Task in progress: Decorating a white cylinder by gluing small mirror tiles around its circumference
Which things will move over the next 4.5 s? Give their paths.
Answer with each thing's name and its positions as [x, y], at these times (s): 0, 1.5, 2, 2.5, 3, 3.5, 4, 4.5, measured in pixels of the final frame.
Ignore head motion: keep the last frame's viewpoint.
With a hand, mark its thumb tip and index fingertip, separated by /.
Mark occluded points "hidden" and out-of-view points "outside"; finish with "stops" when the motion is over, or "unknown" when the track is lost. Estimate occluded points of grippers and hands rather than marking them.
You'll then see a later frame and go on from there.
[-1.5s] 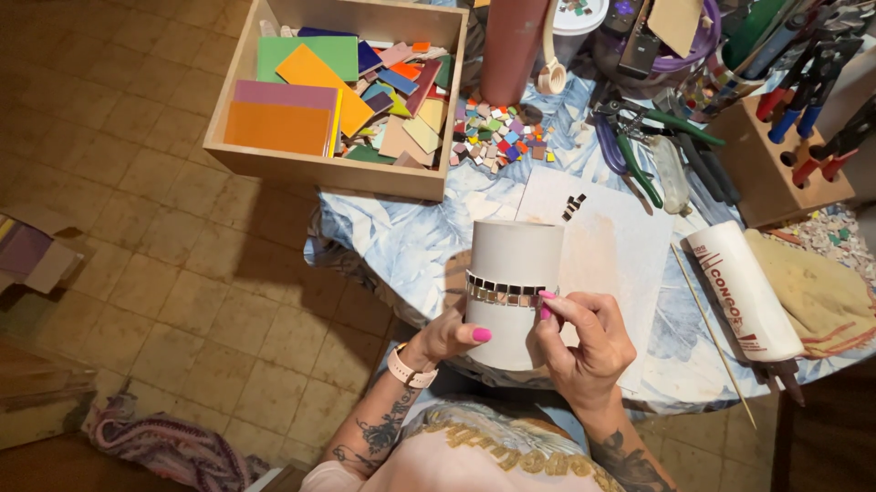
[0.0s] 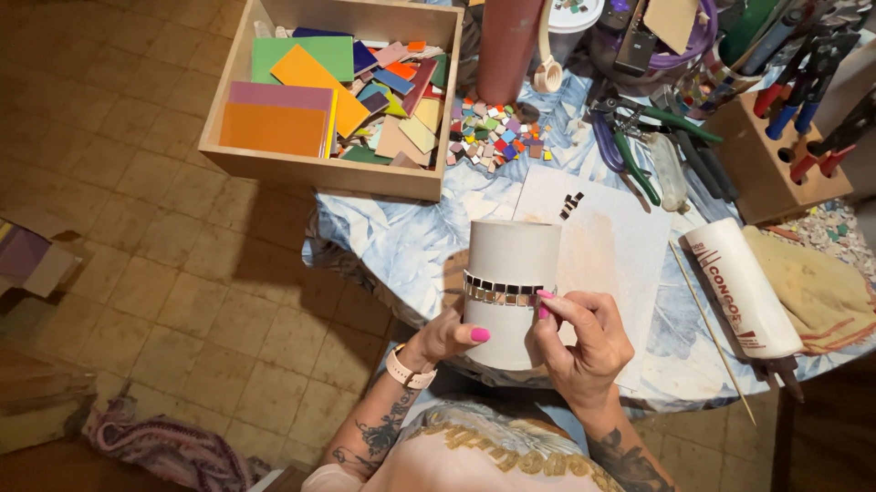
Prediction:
white cylinder with mirror tile band: [511, 294] [506, 296] [509, 292] [510, 292] [512, 293] [508, 280] [521, 284] [434, 256]
left hand: [479, 336]/[506, 290] [491, 335]/[502, 295] [492, 333]/[502, 288] [491, 335]/[505, 295] [497, 336]/[509, 297] [524, 333]/[513, 294] [547, 352]/[505, 292] [466, 313]/[399, 251]
right hand: [543, 311]/[547, 294] [540, 314]/[543, 308] [536, 312]/[528, 305] [536, 306]/[528, 299] [538, 305]/[529, 298] [566, 336]/[590, 327] [562, 361]/[577, 357] [577, 372]/[599, 363]

